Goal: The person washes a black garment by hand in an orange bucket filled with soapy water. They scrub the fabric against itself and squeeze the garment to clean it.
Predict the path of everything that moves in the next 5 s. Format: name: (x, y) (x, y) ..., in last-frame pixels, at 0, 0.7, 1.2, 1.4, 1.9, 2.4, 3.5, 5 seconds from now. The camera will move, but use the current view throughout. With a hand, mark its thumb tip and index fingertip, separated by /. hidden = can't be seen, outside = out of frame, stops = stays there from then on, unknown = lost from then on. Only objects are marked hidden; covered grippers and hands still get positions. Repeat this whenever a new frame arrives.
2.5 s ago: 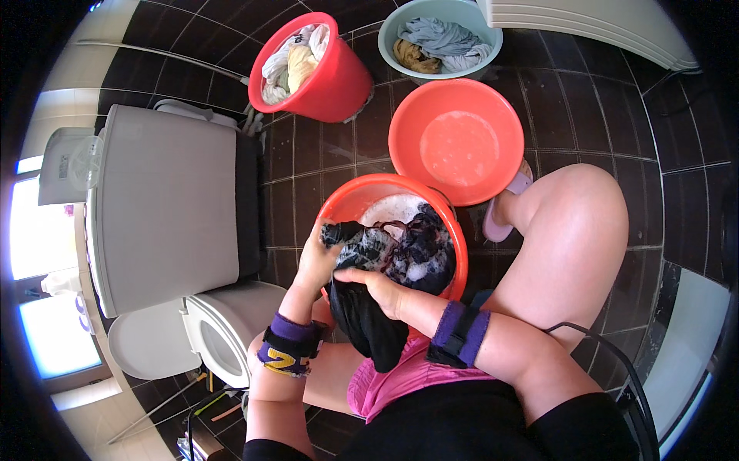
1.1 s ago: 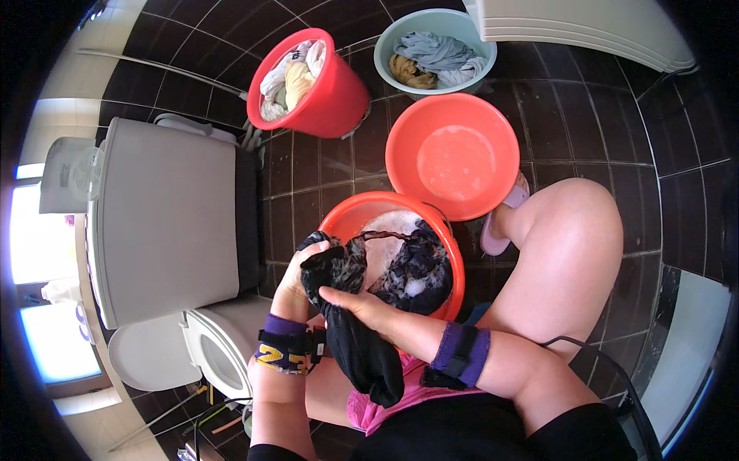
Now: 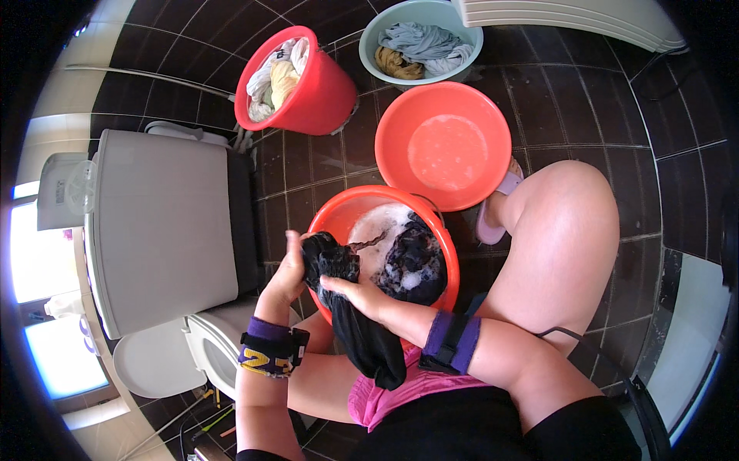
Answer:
black garment with drawstring: (350, 304) (359, 282) (374, 271) (372, 271) (372, 277) (373, 280) (352, 315) (348, 305)
left hand: (297, 231)/(324, 234) (353, 274)/(360, 265) (330, 267)/(335, 274) (333, 258)/(338, 263) (348, 254)/(345, 251) (352, 277)/(357, 264) (323, 261)/(329, 243) (288, 263)/(321, 214)
right hand: (323, 279)/(321, 277) (340, 245)/(331, 274) (356, 248)/(354, 244) (357, 247)/(356, 243) (358, 245)/(351, 244) (361, 250)/(354, 262) (329, 287)/(321, 295) (323, 275)/(320, 291)

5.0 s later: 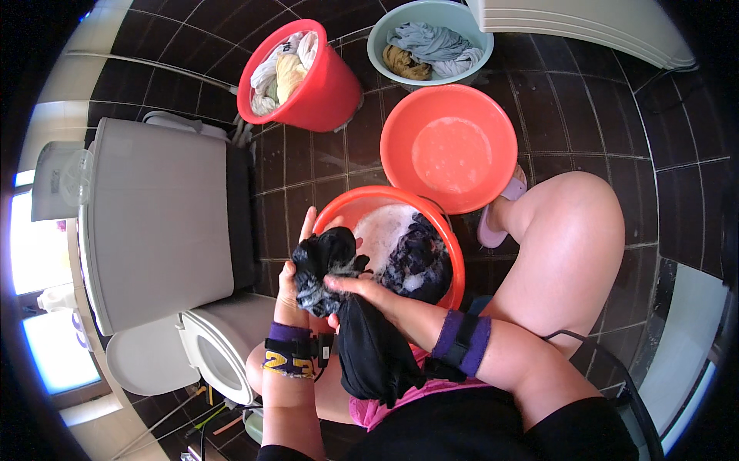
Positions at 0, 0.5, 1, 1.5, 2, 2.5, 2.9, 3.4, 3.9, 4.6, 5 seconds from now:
black garment with drawstring: (356, 311) (346, 332) (352, 327) (355, 325) (356, 320) (398, 212) (448, 140) (466, 153) (460, 139) stops
black garment with reddish pattern: (417, 257) (417, 257) (417, 257) (417, 257) (417, 257) (417, 257) (417, 257) (417, 257) (417, 257) (430, 246) (419, 256)
left hand: (292, 267)/(324, 216) (329, 289)/(315, 277) (341, 262)/(341, 259) (347, 252)/(341, 249) (350, 245)/(341, 242) (350, 121)/(374, 128) (426, 124)/(410, 120) (410, 138)/(412, 130) (384, 239)/(383, 229) (404, 246)/(401, 244) (396, 244)/(398, 243)
right hand: (327, 279)/(323, 294) (317, 329)/(312, 324) (318, 319)/(321, 298) (327, 305)/(327, 288) (329, 300)/(332, 282) (386, 177)/(381, 165) (448, 110)/(452, 107) (476, 152)/(490, 138) (371, 155)/(368, 151) (437, 297)/(437, 291) (431, 301)/(431, 287)

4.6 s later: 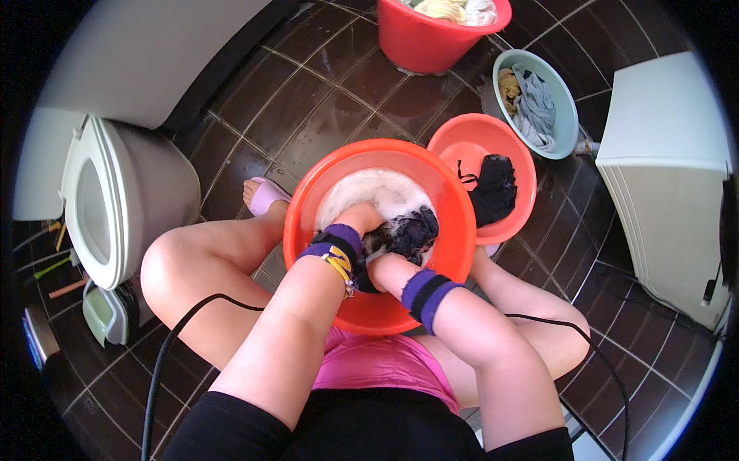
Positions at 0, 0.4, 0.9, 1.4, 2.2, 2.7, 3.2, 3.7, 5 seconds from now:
black garment with reddish pattern: (400, 236) (392, 240) (393, 257) (462, 257) (388, 223) (391, 248) (392, 215) (407, 229) (424, 264)
left hand: (378, 218)/(369, 211) (381, 213)/(377, 212) (403, 231)/(403, 235) (425, 227)/(416, 197) (381, 240)/(376, 227) (380, 239)/(378, 237) (380, 247)/(372, 228) (362, 270)/(368, 254) (367, 226)/(361, 209)
right hand: (381, 286)/(379, 278) (381, 288)/(383, 274) (443, 276)/(433, 261) (569, 271)/(599, 237) (394, 225)/(385, 209) (391, 219)/(391, 218) (401, 188)/(400, 182) (468, 240)/(481, 201) (485, 331)/(498, 294)

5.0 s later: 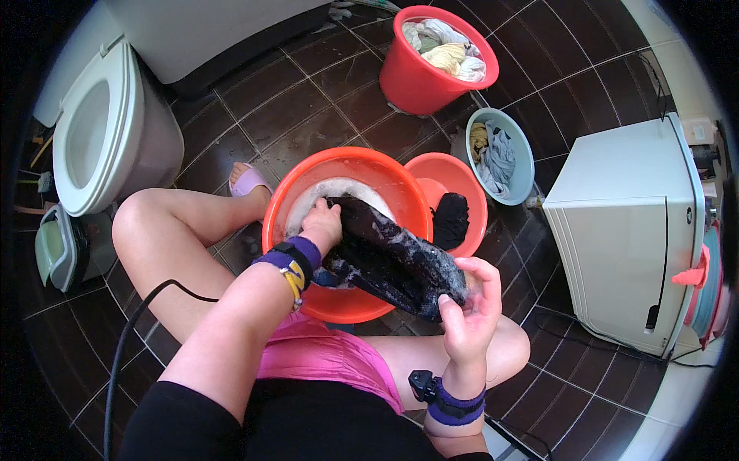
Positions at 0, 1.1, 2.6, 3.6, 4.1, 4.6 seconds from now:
black garment with reddish pattern: (387, 256) (394, 238) (355, 246) (370, 255) (403, 233) (399, 213)
left hand: (333, 228)/(329, 213) (311, 167)/(319, 173) (372, 337)/(371, 325) (296, 201)/(312, 183) (304, 177)/(342, 121) (347, 184)/(384, 143)
right hand: (444, 300)/(457, 263) (493, 284)/(496, 260) (396, 312)/(381, 298) (427, 322)/(447, 320) (482, 286)/(481, 286) (458, 220)/(454, 218)

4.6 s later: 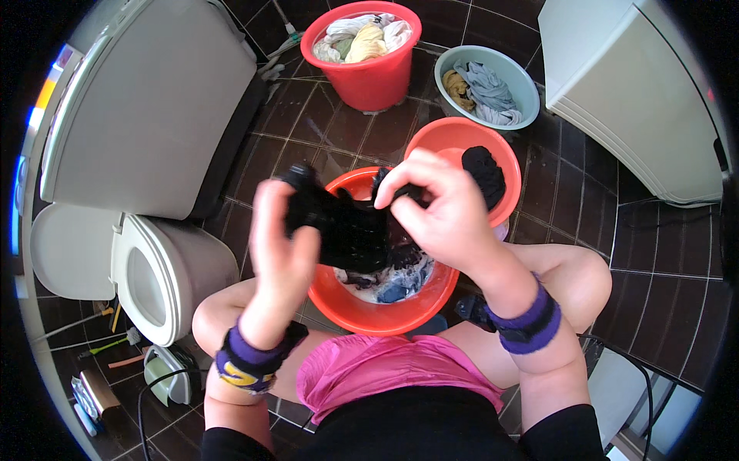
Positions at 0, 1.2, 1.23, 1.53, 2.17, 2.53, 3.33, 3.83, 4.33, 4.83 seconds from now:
black garment with reddish pattern: (349, 229) (386, 270) (385, 270) (375, 260) (381, 238) (382, 238) (394, 237) (363, 259) (368, 254) (367, 232)
left hand: (307, 229)/(305, 186) (378, 259)/(373, 250) (378, 258)/(373, 250) (363, 247)/(358, 237) (297, 226)/(287, 222) (288, 228)/(285, 222) (355, 243)/(355, 228) (323, 258)/(340, 241) (330, 234)/(348, 234) (364, 237)/(378, 237)
right hand: (407, 202)/(397, 204) (391, 235)/(390, 237) (390, 235)/(389, 238) (394, 227)/(392, 228) (435, 261)/(440, 248) (439, 249)/(440, 237) (373, 273)/(370, 257) (375, 240)/(372, 230) (387, 221)/(387, 225) (348, 248)/(360, 254)

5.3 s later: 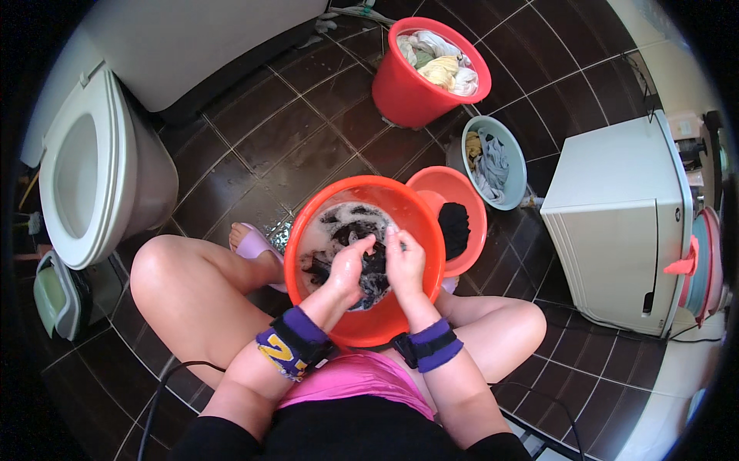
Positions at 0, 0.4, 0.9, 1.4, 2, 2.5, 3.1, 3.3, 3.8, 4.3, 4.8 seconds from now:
black garment with reddish pattern: (369, 251) (375, 274) (408, 269) (415, 266) (412, 264) (414, 257) (399, 269) (403, 266) (399, 273) (415, 261) (416, 258)
left hand: (365, 233)/(371, 246) (392, 238)/(386, 252) (399, 286)/(394, 263) (378, 279)/(375, 255) (400, 258)/(399, 274) (397, 269)/(395, 260) (376, 250)/(373, 250) (386, 255)/(381, 242) (391, 258)/(398, 259) (388, 245)/(375, 242) (385, 244)/(362, 203)
right hand: (388, 232)/(385, 246) (373, 288)/(383, 252) (419, 264)/(411, 253) (456, 247)/(447, 225) (469, 248)/(459, 219) (462, 244)/(452, 215) (443, 264)/(425, 233) (441, 265)/(421, 235) (422, 273)/(400, 245) (462, 250)/(454, 223) (443, 240)/(432, 222)

